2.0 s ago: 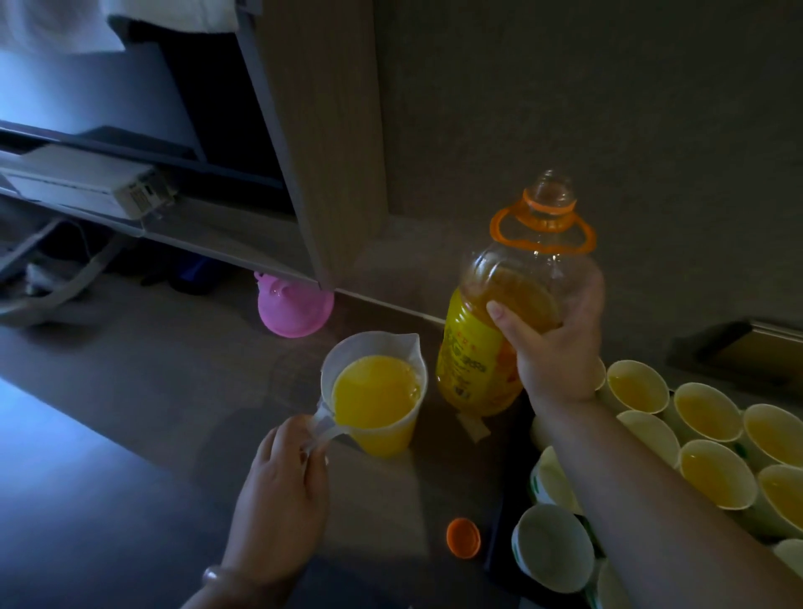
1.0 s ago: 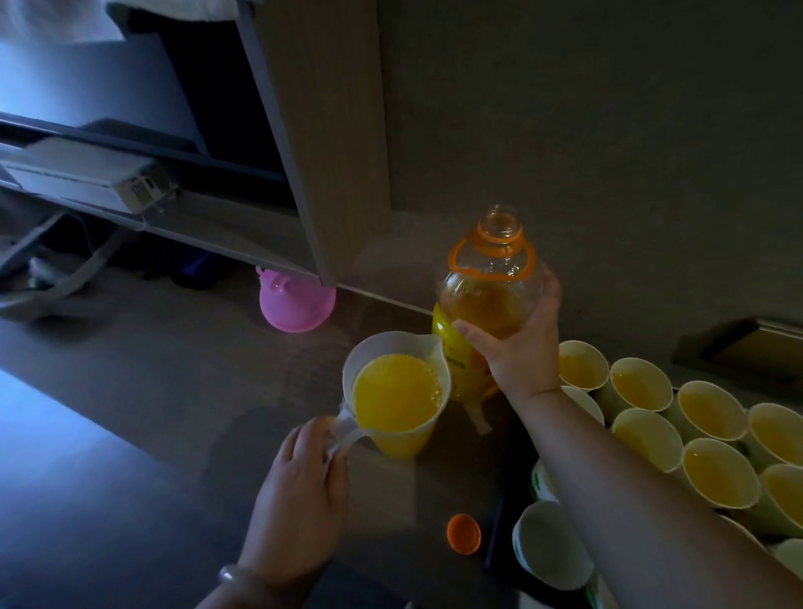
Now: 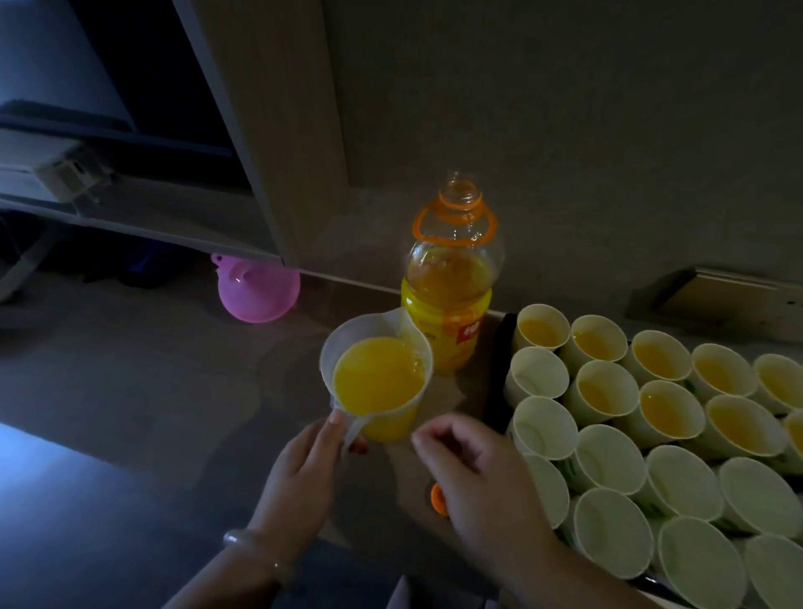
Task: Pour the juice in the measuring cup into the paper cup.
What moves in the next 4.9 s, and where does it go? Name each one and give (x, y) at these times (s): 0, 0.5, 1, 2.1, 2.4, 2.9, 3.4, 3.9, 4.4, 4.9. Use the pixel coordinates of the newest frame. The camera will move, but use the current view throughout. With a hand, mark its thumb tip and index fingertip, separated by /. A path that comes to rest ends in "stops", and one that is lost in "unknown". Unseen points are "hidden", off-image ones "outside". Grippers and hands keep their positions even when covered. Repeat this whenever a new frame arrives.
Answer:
clear plastic measuring cup: (378, 375) (381, 383) (388, 385) (537, 393) (649, 385) (763, 345) outside outside outside outside
white paper cup: (606, 390) (606, 390) (606, 390) (606, 390) (606, 390) (606, 390) (606, 390) (613, 388) (613, 388) (644, 356)
left hand: (336, 413)/(368, 431) (333, 452)/(344, 488) (303, 430)/(314, 468) (378, 424)/(379, 453) (440, 415)/(428, 449) (539, 383)/(549, 392) (621, 392)/(600, 353) (654, 411)/(605, 351) (647, 404)/(612, 348) (689, 385)/(656, 311)
right hand: (413, 438)/(409, 450) (370, 443)/(375, 482) (391, 424)/(374, 459) (641, 428)/(643, 477) (784, 417)/(776, 436) outside outside outside outside outside

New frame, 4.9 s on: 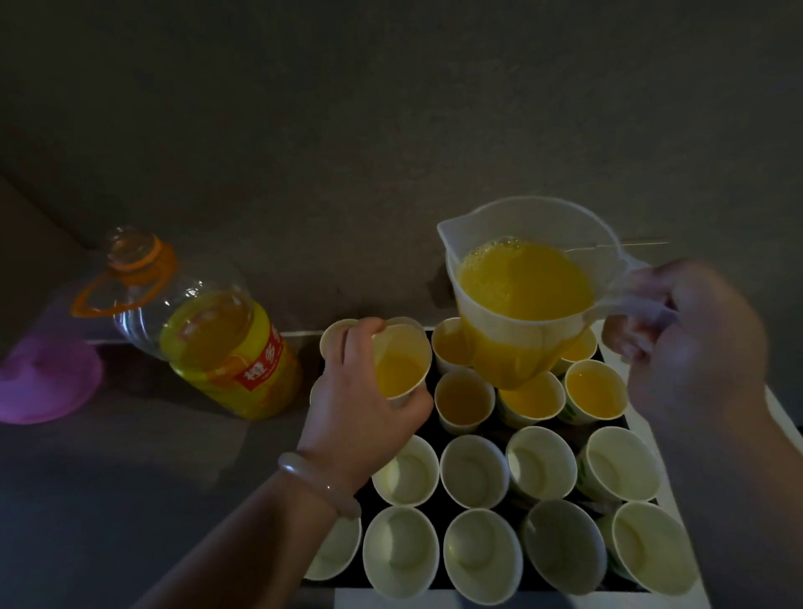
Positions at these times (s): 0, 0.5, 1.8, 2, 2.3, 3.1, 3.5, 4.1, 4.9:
clear plastic measuring cup: (524, 288) (499, 328) (483, 331) (479, 330) (485, 326) (513, 334) (514, 339) (505, 328) (513, 295)
white paper cup: (398, 363) (388, 357) (382, 357) (383, 356) (387, 355) (405, 361) (402, 361) (402, 358) (408, 381)
left hand: (428, 386)/(389, 318) (414, 380)/(379, 305) (415, 379)/(381, 304) (416, 377)/(382, 305) (414, 376)/(381, 304) (442, 377)/(406, 313) (437, 380)/(401, 311) (434, 378)/(398, 310) (433, 393)/(402, 333)
right hand: (636, 275)/(618, 296) (588, 271)/(598, 303) (542, 277)/(579, 300) (550, 276)/(559, 305) (573, 269)/(565, 288) (581, 281)/(629, 308) (567, 288)/(615, 306) (581, 269)/(594, 296) (616, 249)/(634, 297)

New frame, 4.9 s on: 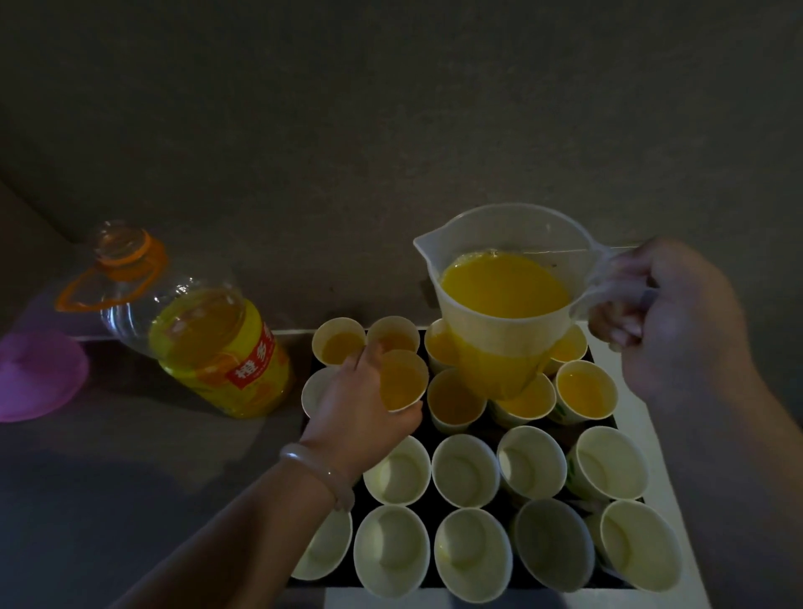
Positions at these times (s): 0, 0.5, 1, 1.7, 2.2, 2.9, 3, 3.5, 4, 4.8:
clear plastic measuring cup: (507, 295) (497, 303) (492, 306) (481, 307) (467, 311) (462, 305) (464, 306) (456, 315) (452, 320) (445, 313)
white paper cup: (400, 380) (402, 390) (405, 394) (392, 395) stops
white paper cup: (319, 392) (319, 392) (319, 392) (329, 392) (334, 389) (333, 376) (334, 368) (349, 348) (356, 346) (353, 341)
left hand: (425, 392)/(395, 332) (423, 404)/(398, 338) (429, 414)/(399, 343) (359, 398)/(322, 341) (353, 397)/(324, 385) (356, 398)/(323, 340) (359, 393)/(326, 326) (380, 378)/(336, 294) (390, 379)/(361, 307) (392, 375)/(361, 302)
right hand: (608, 251)/(626, 298) (592, 265)/(602, 309) (583, 272)/(593, 311) (581, 270)/(590, 313) (567, 275)/(576, 317) (562, 265)/(560, 303) (563, 266)/(557, 299) (535, 258)/(538, 288) (504, 253)/(515, 283) (481, 253)/(502, 274)

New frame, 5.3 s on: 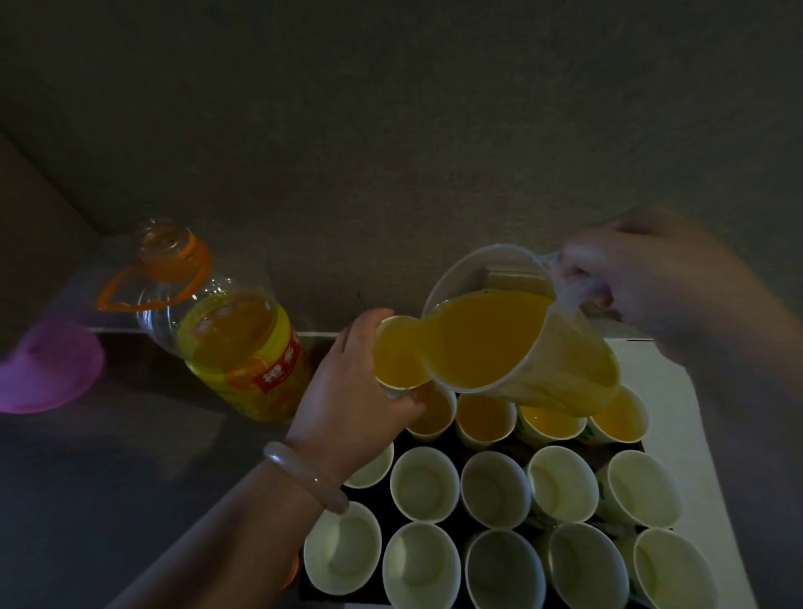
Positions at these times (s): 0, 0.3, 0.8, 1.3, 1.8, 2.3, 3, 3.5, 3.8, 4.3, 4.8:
clear plastic measuring cup: (513, 331) (517, 334) (518, 335) (513, 335) (507, 334) (490, 317) (505, 318) (509, 322) (510, 320) (509, 322) (500, 333)
white paper cup: (401, 353) (402, 356) (402, 356) (399, 355) (395, 355) (375, 348) (350, 371) (358, 384) (362, 391) (369, 401) (370, 417)
left hand: (439, 391)/(405, 313) (440, 393)/(400, 310) (436, 392)/(395, 304) (435, 388)/(393, 302) (429, 390)/(388, 304) (406, 373)/(364, 304) (381, 394)/(344, 335) (387, 402)/(351, 348) (390, 410)/(354, 357) (392, 421)/(359, 371) (393, 416)/(339, 369)
right hand: (550, 270)/(570, 289) (550, 271)/(586, 295) (542, 263)/(582, 298) (551, 261)/(557, 298) (535, 268)/(566, 294) (570, 258)/(568, 290) (597, 262)/(600, 299) (599, 261)/(598, 303) (599, 259)/(597, 301) (601, 267)/(612, 304) (585, 276)/(589, 303)

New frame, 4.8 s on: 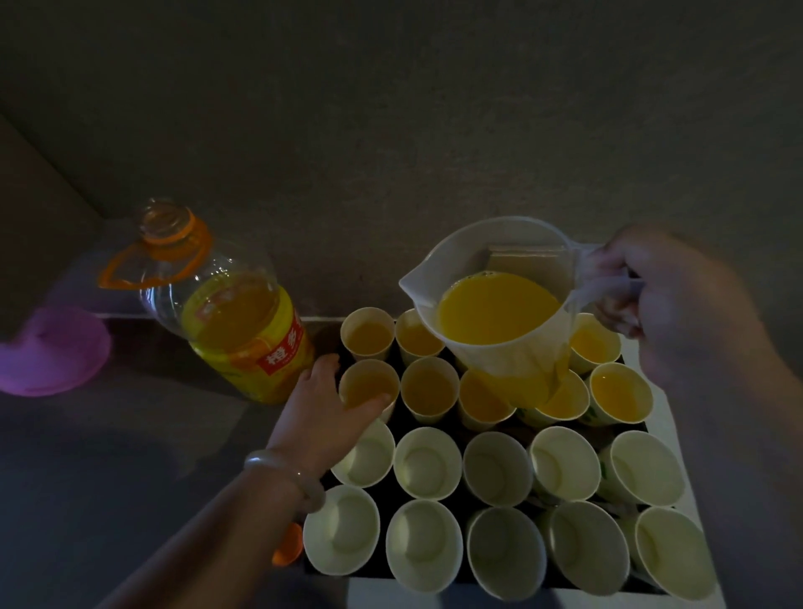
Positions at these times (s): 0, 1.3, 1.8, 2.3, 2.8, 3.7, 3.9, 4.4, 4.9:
clear plastic measuring cup: (501, 309) (496, 335) (496, 343) (498, 344) (494, 350) (488, 351) stops
white paper cup: (366, 455) (361, 480) (359, 499) (337, 515) (360, 463) (316, 454) (313, 452) (312, 447) (315, 434)
left hand: (395, 395)/(341, 350) (386, 476)/(352, 425) (388, 476)/(355, 422) (382, 452)/(354, 398) (404, 415)/(384, 321) (411, 412)/(383, 329) (410, 414)/(376, 319) (401, 410)/(369, 317) (403, 408)/(370, 323)
right hand: (588, 250)/(591, 276) (594, 270)/(597, 313) (595, 277)/(601, 314) (589, 276)/(588, 316) (560, 274)/(585, 322) (502, 277)/(541, 295) (498, 274)/(542, 296) (493, 273)/(531, 292) (496, 264)/(523, 286)

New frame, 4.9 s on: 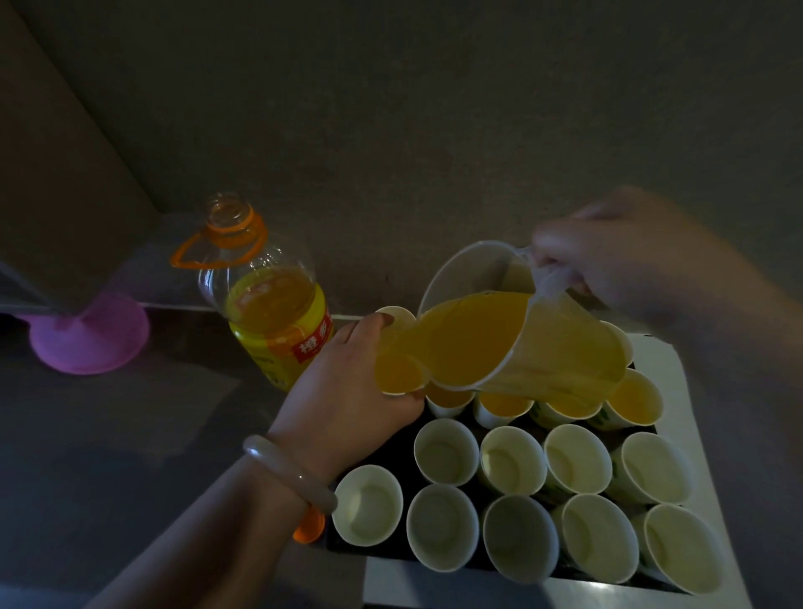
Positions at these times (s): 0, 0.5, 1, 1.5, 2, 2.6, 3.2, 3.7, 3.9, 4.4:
clear plastic measuring cup: (514, 329) (509, 328) (506, 329) (493, 325) (494, 313) (502, 314) (502, 312) (502, 313) (502, 314) (517, 317)
white paper cup: (401, 360) (398, 359) (396, 359) (393, 356) (378, 367) (373, 405) (377, 423) (383, 435) (387, 436) (406, 437)
left hand: (432, 390)/(403, 313) (431, 388)/(399, 313) (430, 389)/(398, 308) (423, 384)/(399, 312) (415, 397)/(382, 319) (398, 431)/(371, 364) (400, 445)/(372, 394) (407, 456)/(367, 413) (413, 456)/(369, 411) (449, 433)/(414, 374)
right hand: (527, 257)/(550, 276) (517, 254)/(542, 276) (515, 254)/(544, 277) (538, 246)/(560, 280) (589, 243)/(594, 283) (603, 255)/(614, 283) (601, 251)/(614, 296) (598, 257)/(616, 288) (599, 258)/(613, 288) (615, 263)/(634, 297)

